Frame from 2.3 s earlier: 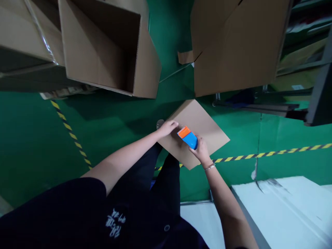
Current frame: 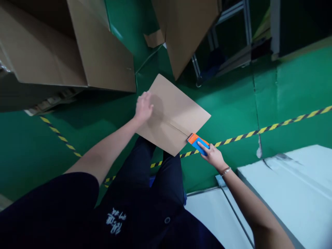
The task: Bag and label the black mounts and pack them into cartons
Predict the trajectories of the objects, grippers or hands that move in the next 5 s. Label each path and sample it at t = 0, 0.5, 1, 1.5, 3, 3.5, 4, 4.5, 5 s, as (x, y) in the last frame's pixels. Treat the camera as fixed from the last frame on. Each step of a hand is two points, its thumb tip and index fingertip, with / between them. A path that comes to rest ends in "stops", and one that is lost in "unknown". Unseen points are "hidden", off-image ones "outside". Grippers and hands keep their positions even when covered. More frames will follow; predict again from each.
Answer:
brown cardboard carton: (171, 116) (174, 118) (170, 117) (183, 126) (169, 117) (166, 117) (167, 124) stops
blue and orange tape dispenser: (199, 144) (217, 162) (197, 140) (193, 161) (166, 151) (159, 167) (132, 160) (130, 147) (124, 169)
left hand: (157, 105)/(154, 95) (190, 147)/(199, 147) (202, 140)/(198, 137) (207, 158)/(205, 159) (208, 107)/(202, 106) (140, 113)/(137, 112) (137, 146)/(135, 147) (151, 85)/(149, 79) (154, 96)/(151, 91)
right hand: (202, 152)/(199, 142) (221, 170)/(219, 161) (197, 144)/(200, 141) (190, 168)/(201, 165) (164, 155)/(171, 152) (154, 174)/(165, 171) (119, 173)/(132, 165) (116, 154)/(130, 147) (115, 176)/(127, 168)

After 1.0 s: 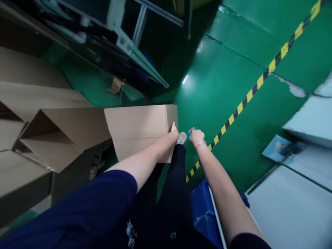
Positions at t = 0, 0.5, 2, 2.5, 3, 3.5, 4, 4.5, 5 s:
brown cardboard carton: (143, 131) (141, 134) (142, 132) (138, 134) (144, 139) (144, 139) (146, 139) (143, 148) (144, 150)
blue and orange tape dispenser: (192, 132) (193, 156) (171, 159) (171, 179) (136, 187) (130, 176) (141, 197) (148, 186) outside
left hand: (190, 130)/(188, 129) (195, 146)/(194, 148) (161, 100)/(162, 102) (119, 145)/(120, 145) (127, 174)/(127, 176) (115, 119)/(113, 115) (121, 125)/(120, 123) (119, 127)/(119, 127) (115, 131)/(118, 132)
right hand: (189, 136)/(193, 132) (188, 166)/(199, 157) (165, 166)/(173, 159) (163, 190)/(176, 182) (124, 205)/(129, 194) (116, 189)/(126, 177) (135, 208)/(142, 196) (142, 187)/(148, 180) outside

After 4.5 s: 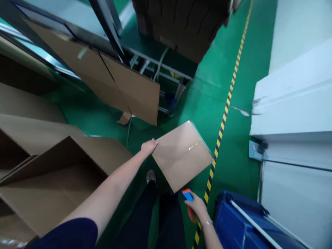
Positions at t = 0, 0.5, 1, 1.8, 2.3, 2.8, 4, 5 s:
brown cardboard carton: (182, 156) (184, 157) (188, 149) (181, 148) (172, 152) (170, 153) (154, 167) (162, 160)
blue and orange tape dispenser: (189, 202) (186, 64) (183, 62) stops
left hand: (158, 142)/(154, 144) (155, 145)/(153, 149) (185, 126)/(185, 122) (179, 125)/(176, 121) (173, 134)/(170, 128) (175, 133)/(172, 127) (152, 189)/(152, 183) (138, 148)/(142, 144)
right hand: (188, 200)/(190, 193) (188, 64)/(185, 60) (213, 160)/(211, 159) (205, 147)/(200, 147) unknown

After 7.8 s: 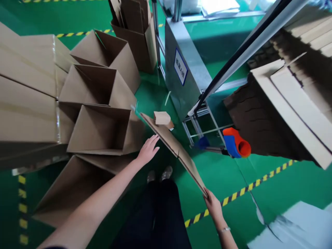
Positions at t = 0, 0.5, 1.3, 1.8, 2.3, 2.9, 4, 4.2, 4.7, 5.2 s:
blue and orange tape dispenser: (236, 143) (236, 143) (236, 143) (236, 143) (236, 143) (236, 143) (233, 140) (237, 163) (184, 175) (182, 174)
brown cardboard carton: (175, 152) (180, 149) (188, 164) (179, 173) (182, 176) (179, 179) (184, 170) stops
left hand: (158, 147)/(161, 139) (174, 143)/(170, 141) (185, 143)/(181, 137) (172, 154)/(168, 155) (176, 156)/(175, 149) (194, 168)/(194, 160) (170, 155)/(168, 149) (170, 155)/(169, 149) (168, 158)/(167, 153) (169, 161)/(169, 162)
right hand: (204, 194)/(202, 187) (196, 184)/(199, 174) (203, 209)/(201, 207) (208, 200)/(211, 190) (189, 181)/(201, 175) (228, 160)/(222, 157) (233, 145)/(243, 138) (238, 172)/(235, 163) (186, 183)/(187, 170) (185, 183)/(183, 171)

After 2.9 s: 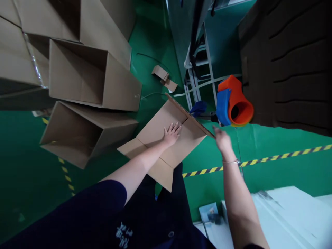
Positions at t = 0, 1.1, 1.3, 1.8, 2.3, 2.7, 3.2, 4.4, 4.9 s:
blue and orange tape dispenser: (233, 102) (230, 99) (221, 131) (167, 138) (164, 137) (157, 129) (158, 130) (184, 165) (194, 171)
brown cardboard carton: (163, 142) (171, 136) (172, 135) (170, 134) (168, 134) (168, 134) (166, 133) (166, 132) (170, 132)
left hand: (179, 134)/(182, 126) (155, 117)/(154, 110) (155, 116)/(155, 110) (151, 119)/(152, 114) (152, 123)/(151, 123) (141, 105)/(139, 104) (154, 116)/(157, 115) (181, 153)/(188, 150) (180, 168)/(188, 166)
right hand: (218, 130)/(213, 127) (224, 105)/(247, 98) (216, 142)/(220, 131) (166, 146)/(171, 135) (165, 146)/(165, 135) (156, 137)/(157, 125) (157, 137)/(159, 125) (184, 175)/(184, 162) (196, 182)/(195, 170)

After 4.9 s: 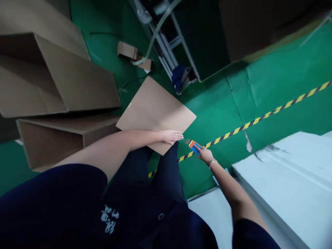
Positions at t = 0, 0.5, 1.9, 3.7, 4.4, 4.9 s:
blue and orange tape dispenser: (195, 147) (192, 142) (146, 186) (159, 181) (172, 203) (184, 189)
brown cardboard carton: (156, 114) (155, 114) (156, 118) (182, 147) (185, 144) (181, 153)
left hand: (178, 147)/(185, 143) (194, 139)/(193, 138) (194, 114)/(188, 113) unknown
right hand: (199, 156)/(195, 146) (189, 147)/(194, 142) (139, 189)/(150, 182) (156, 192)/(162, 179) (172, 211)/(175, 198) (183, 186)/(184, 181)

